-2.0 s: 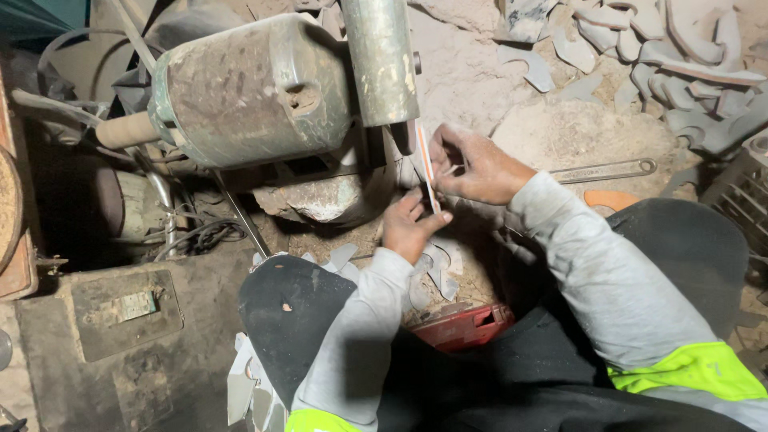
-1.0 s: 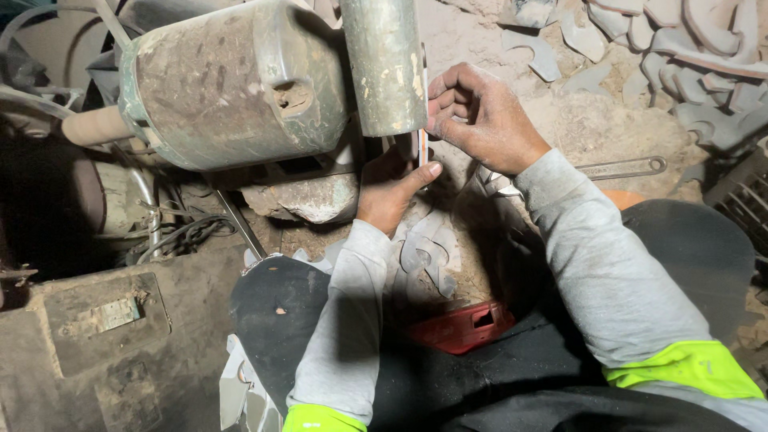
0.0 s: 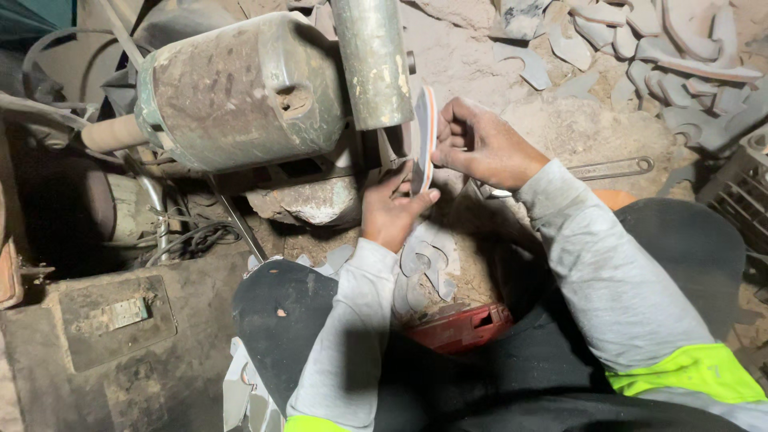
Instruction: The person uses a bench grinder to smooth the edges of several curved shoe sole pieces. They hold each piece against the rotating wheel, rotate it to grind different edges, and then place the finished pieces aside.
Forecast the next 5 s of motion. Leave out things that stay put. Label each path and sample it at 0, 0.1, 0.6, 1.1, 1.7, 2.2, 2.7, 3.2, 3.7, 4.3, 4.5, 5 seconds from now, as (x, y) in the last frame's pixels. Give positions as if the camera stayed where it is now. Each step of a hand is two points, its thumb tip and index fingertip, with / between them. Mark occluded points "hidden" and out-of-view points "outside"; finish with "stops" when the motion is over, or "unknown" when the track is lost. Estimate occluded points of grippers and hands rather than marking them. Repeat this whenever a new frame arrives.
curved grey shoe sole piece: (425, 139) (420, 127) (417, 136) (426, 181) (442, 160) (427, 128) (419, 149) (420, 148) (427, 176) (423, 171) (428, 180) (426, 141)
left hand: (435, 193)/(416, 163) (431, 185)/(420, 164) (429, 176)/(423, 159) (434, 220)/(411, 185) (440, 204)/(435, 177) (436, 183)/(433, 155) (428, 190)/(424, 161) (426, 181)/(424, 155) (441, 218)/(430, 190) (433, 204)/(434, 178) (442, 222)/(431, 195) (431, 188)/(425, 156)
right hand: (432, 158)/(436, 137) (428, 147)/(431, 126) (424, 134)/(426, 112) (448, 202)/(420, 168) (468, 136)/(482, 127) (436, 141)/(435, 115) (423, 145)/(425, 123) (424, 134)/(427, 114) (432, 183)/(437, 170) (427, 161)/(432, 148) (429, 186)/(436, 165) (429, 140)/(436, 117)

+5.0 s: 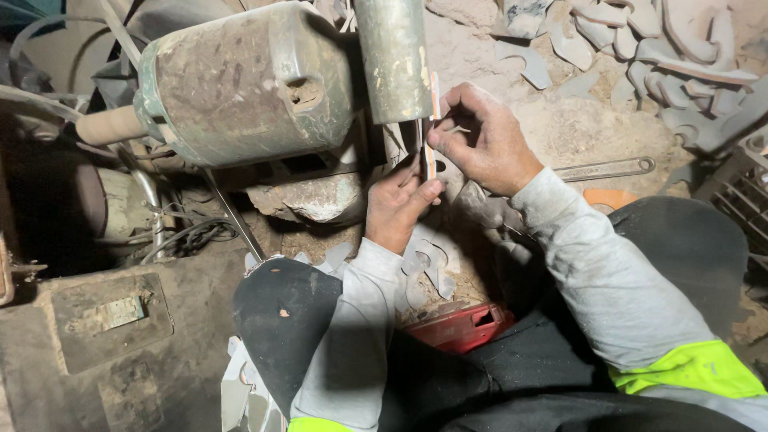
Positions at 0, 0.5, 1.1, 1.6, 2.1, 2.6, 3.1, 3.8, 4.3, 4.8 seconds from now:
curved grey shoe sole piece: (431, 138) (428, 161) (425, 165) (421, 174) (430, 177) (380, 194) (247, 406) hidden hidden hidden
curved grey shoe sole piece: hidden hidden hidden hidden hidden hidden (409, 250) (444, 186) (445, 146) (438, 139)
left hand: (436, 186)/(429, 154) (437, 202)/(432, 172) (433, 198)/(434, 174) (424, 218)/(401, 191) (436, 222)/(413, 192) (389, 233)/(351, 193) (269, 409)/(228, 388) (433, 231)/(415, 199) (493, 180)/(503, 187) (488, 172)/(499, 182)
right hand: (435, 138)/(443, 115) (433, 159)/(435, 140) (429, 157)/(435, 142) (442, 188)/(432, 164) (471, 168)/(471, 163) (454, 158)/(450, 171) (410, 242)/(403, 236) (417, 156)/(427, 140) (434, 118)/(435, 116) (428, 106)/(432, 99)

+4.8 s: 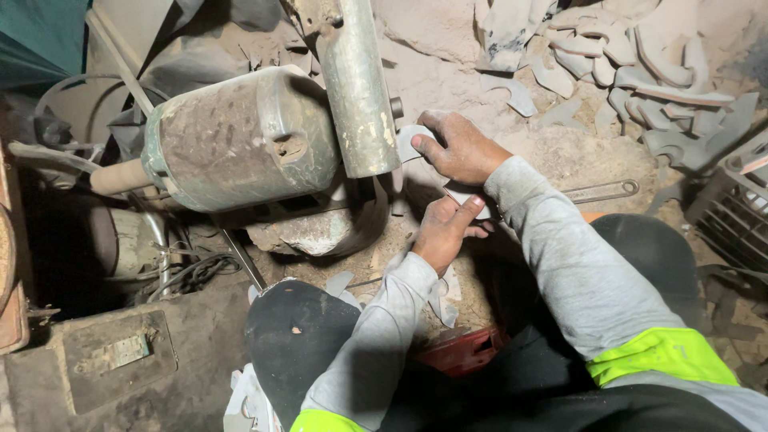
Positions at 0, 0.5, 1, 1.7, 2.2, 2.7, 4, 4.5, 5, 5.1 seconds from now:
curved grey shoe sole piece: (427, 170) (468, 190) (439, 174) (512, 122) (418, 159) (413, 131) (433, 172) (410, 142) (410, 149) (411, 153)
left hand: (477, 200)/(489, 209) (487, 227)/(476, 222) (497, 205)/(498, 197) (521, 123)/(535, 126) (458, 200)/(460, 198) (434, 184)/(439, 183) (454, 221)/(452, 219) (439, 181)/(448, 187) (452, 199)/(460, 203) (471, 199)/(469, 209)
right hand: (414, 142)/(419, 134) (443, 161)/(451, 147) (437, 160)/(446, 162) (422, 149)/(437, 145) (426, 159)/(436, 147) (416, 140)/(422, 127) (435, 171)/(445, 175) (410, 133)/(423, 137) (411, 150)/(424, 151) (416, 160)/(431, 158)

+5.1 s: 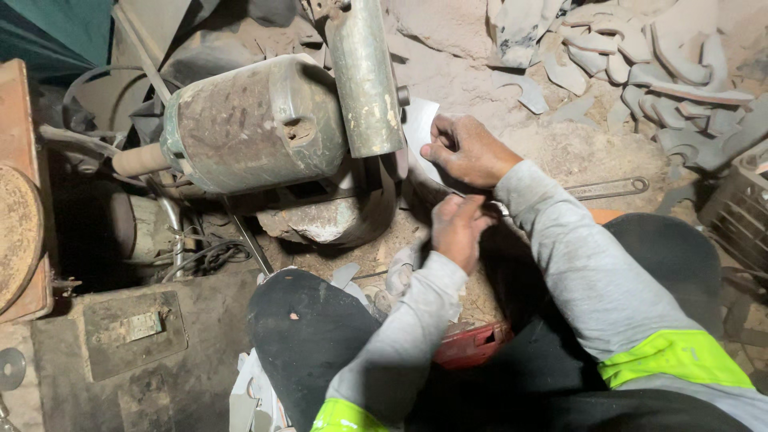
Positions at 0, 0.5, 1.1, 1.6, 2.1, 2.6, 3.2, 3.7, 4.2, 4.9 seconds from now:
curved grey shoe sole piece: (419, 146) (458, 156) (462, 177) (433, 166) (434, 166) (439, 175) (438, 169) (435, 159) (439, 172) (433, 164)
left hand: (478, 193)/(476, 204) (470, 209)/(477, 206) (434, 202)/(439, 197) (431, 205)/(444, 214) (426, 207)/(442, 214) (507, 211)/(515, 219) (510, 210)/(514, 219) (496, 203)/(506, 204) (443, 211)/(436, 204) (507, 205)/(510, 209)
right hand: (424, 152)/(439, 151) (464, 161)/(472, 158) (452, 151)/(451, 145) (425, 144)/(424, 140) (422, 144)/(427, 139) (435, 161)/(447, 168) (430, 157)/(439, 156) (432, 144)/(441, 143) (434, 150)/(439, 128) (430, 150)/(438, 144)

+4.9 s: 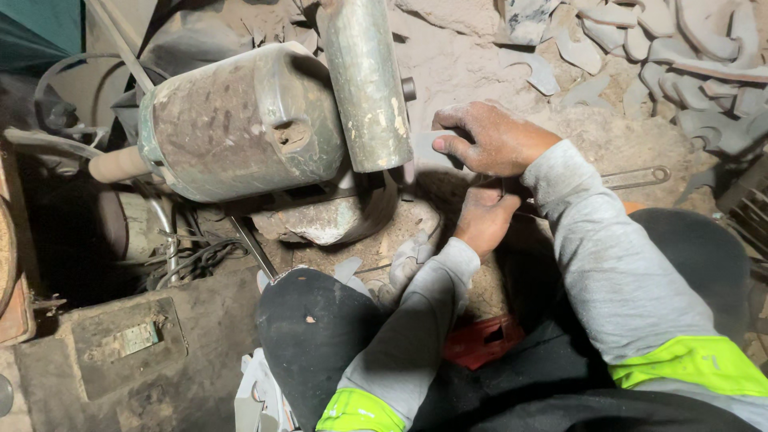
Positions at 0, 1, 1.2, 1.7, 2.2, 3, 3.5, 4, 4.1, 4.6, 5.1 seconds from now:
curved grey shoe sole piece: (438, 156) (449, 160) (456, 161) (437, 169) (432, 145) (444, 181) (432, 147) (449, 169) (457, 188) (468, 170) (428, 143)
left hand: (517, 197)/(520, 201) (437, 200)/(432, 187) (455, 213)/(437, 178) (467, 199)/(475, 192) (459, 169)/(469, 163) (464, 219)/(463, 205) (461, 175)/(475, 166) (446, 212)/(442, 199) (454, 219)/(459, 215) (458, 200)/(442, 184) (445, 191)/(434, 174)
right hand: (436, 143)/(443, 135) (458, 145)/(452, 137) (462, 143)/(472, 139) (434, 144)/(444, 136) (424, 113)/(426, 102) (448, 168)/(443, 157) (421, 115)/(432, 112) (469, 152)/(472, 126) (470, 165)/(466, 151) (466, 153)/(470, 148) (436, 161)/(441, 144)

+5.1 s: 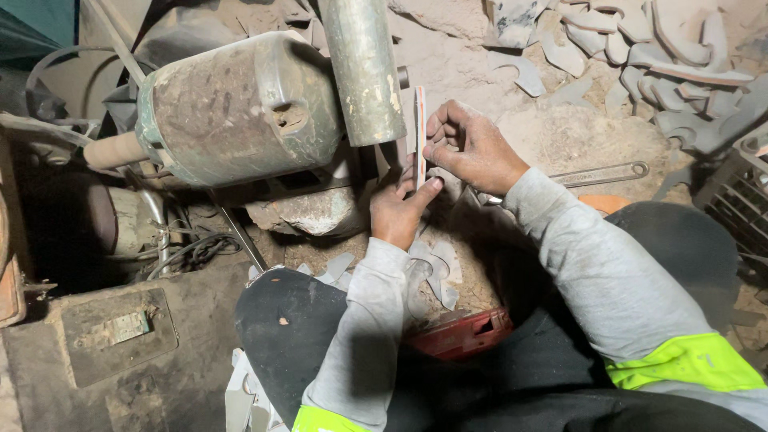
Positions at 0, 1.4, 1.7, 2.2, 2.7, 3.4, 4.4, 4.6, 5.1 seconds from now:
curved grey shoe sole piece: (420, 138) (413, 170) (427, 199) (411, 158) (416, 160) (420, 135) (413, 152) (414, 160) (432, 183)
left hand: (437, 185)/(425, 170) (433, 203)/(429, 184) (441, 238)/(408, 209) (433, 201)/(423, 168) (439, 207)/(423, 168) (437, 190)/(425, 163) (431, 180)/(423, 160) (433, 195)/(422, 167) (415, 218)/(396, 187)
right hand: (428, 154)/(432, 137) (420, 177)/(421, 159) (445, 218)/(427, 196) (413, 169)/(419, 143) (424, 177)/(428, 156) (430, 162)/(430, 134) (418, 149)/(421, 123) (420, 165)/(423, 140) (442, 205)/(432, 183)

